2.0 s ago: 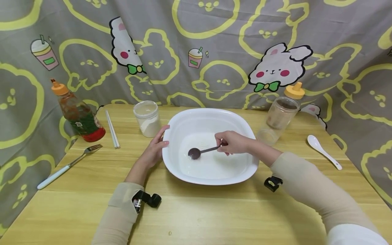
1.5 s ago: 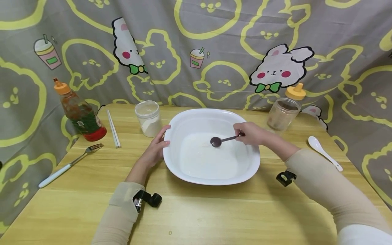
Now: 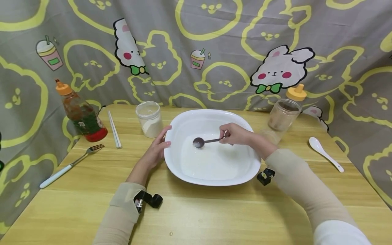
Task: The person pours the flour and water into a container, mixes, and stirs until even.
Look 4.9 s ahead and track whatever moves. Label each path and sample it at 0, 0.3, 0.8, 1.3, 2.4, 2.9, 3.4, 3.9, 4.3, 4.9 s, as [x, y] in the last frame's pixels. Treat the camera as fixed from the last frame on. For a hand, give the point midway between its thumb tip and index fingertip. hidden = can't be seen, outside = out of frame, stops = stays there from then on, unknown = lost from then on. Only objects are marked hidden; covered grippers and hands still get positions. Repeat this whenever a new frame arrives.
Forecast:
dark brown long-handled spoon: [208, 141] [218, 148] [211, 139] [227, 140] [224, 138] [222, 145] [217, 142] [219, 135] [205, 153] [223, 138]
right hand: [222, 142] [232, 145] [224, 140] [238, 140] [236, 138] [236, 141] [231, 141] [230, 136] [222, 150] [234, 139]

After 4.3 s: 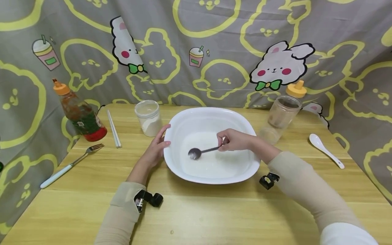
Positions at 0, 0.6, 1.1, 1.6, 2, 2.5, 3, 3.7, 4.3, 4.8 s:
dark brown long-handled spoon: [205, 151] [223, 136] [207, 157] [222, 143] [206, 151] [226, 142] [198, 149] [226, 138] [204, 154] [237, 148]
right hand: [222, 149] [234, 137] [224, 152] [236, 141] [223, 149] [240, 140] [216, 149] [242, 135] [222, 152] [253, 142]

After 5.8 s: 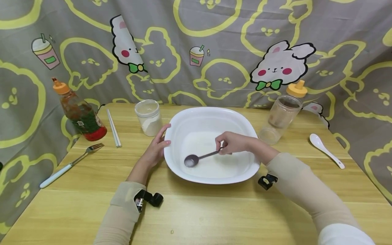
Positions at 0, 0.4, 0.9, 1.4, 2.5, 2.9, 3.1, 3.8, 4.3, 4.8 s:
dark brown long-handled spoon: [203, 157] [233, 154] [224, 132] [201, 143] [209, 138] [217, 150] [225, 141] [216, 148] [222, 137] [220, 145]
right hand: [221, 153] [249, 147] [236, 132] [217, 144] [223, 141] [233, 147] [240, 140] [233, 146] [236, 137] [236, 142]

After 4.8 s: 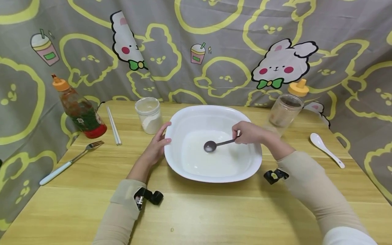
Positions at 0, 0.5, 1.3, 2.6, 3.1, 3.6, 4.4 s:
dark brown long-handled spoon: [220, 144] [212, 136] [213, 135] [207, 137] [212, 159] [231, 138] [210, 162]
right hand: [237, 141] [227, 138] [228, 137] [222, 139] [229, 154] [246, 136] [227, 157]

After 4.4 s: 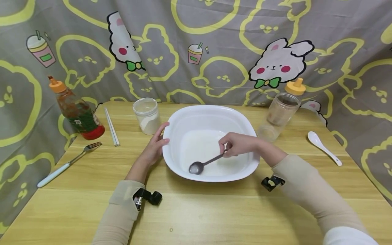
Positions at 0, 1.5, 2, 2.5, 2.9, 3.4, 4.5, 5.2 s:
dark brown long-handled spoon: [208, 162] [210, 162] [238, 146] [210, 132] [197, 155] [233, 156] [223, 157] [211, 150]
right hand: [225, 157] [227, 157] [253, 140] [221, 135] [214, 153] [248, 147] [239, 149] [229, 147]

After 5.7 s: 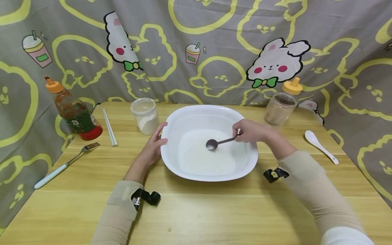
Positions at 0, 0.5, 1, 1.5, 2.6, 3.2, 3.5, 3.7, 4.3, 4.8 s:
dark brown long-handled spoon: [222, 142] [224, 146] [217, 148] [221, 137] [210, 143] [213, 140] [220, 144] [221, 139] [223, 142] [206, 143]
right hand: [237, 140] [240, 141] [234, 144] [236, 135] [228, 141] [230, 139] [235, 141] [236, 137] [236, 139] [221, 140]

